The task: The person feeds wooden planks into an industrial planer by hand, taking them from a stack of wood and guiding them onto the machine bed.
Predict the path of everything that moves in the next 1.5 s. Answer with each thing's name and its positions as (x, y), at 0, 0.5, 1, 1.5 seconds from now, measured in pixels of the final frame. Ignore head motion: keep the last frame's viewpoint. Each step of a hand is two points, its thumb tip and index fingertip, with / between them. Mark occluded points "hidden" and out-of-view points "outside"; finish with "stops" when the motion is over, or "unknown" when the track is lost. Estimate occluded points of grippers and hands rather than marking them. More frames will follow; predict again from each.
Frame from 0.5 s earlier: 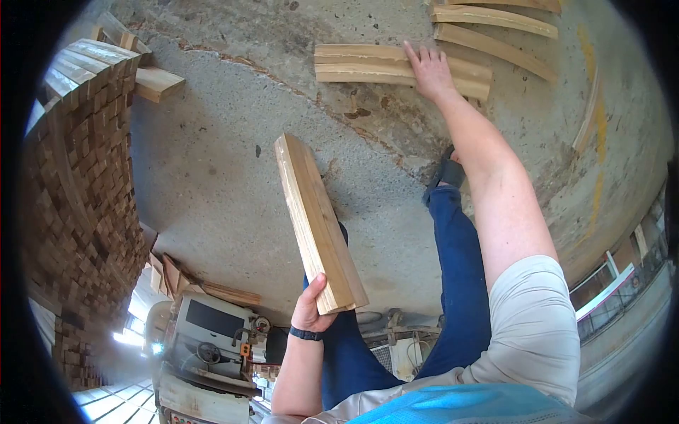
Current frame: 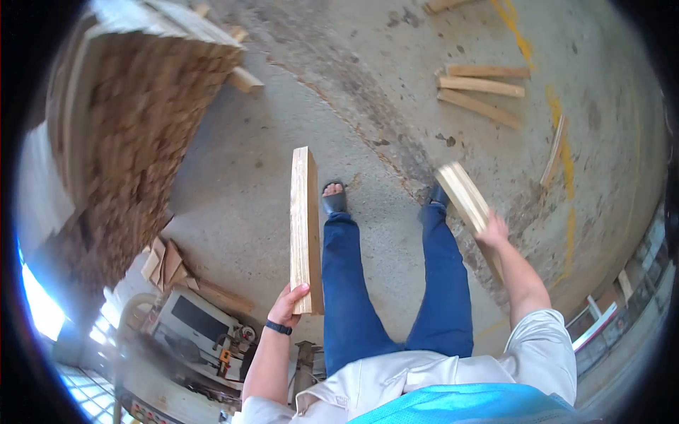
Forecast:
bundle of glued wooden planks: (306, 230) (202, 340) (247, 423) outside
bundle of glued wooden planks: (476, 217) (497, 333) (425, 300) (241, 339)
left hand: (306, 284)/(309, 276) (245, 386)/(245, 358) outside/(282, 420) outside/(271, 421)
right hand: (480, 235)/(490, 212) (486, 362)/(503, 337) (451, 331)/(465, 282) (278, 360)/(244, 331)

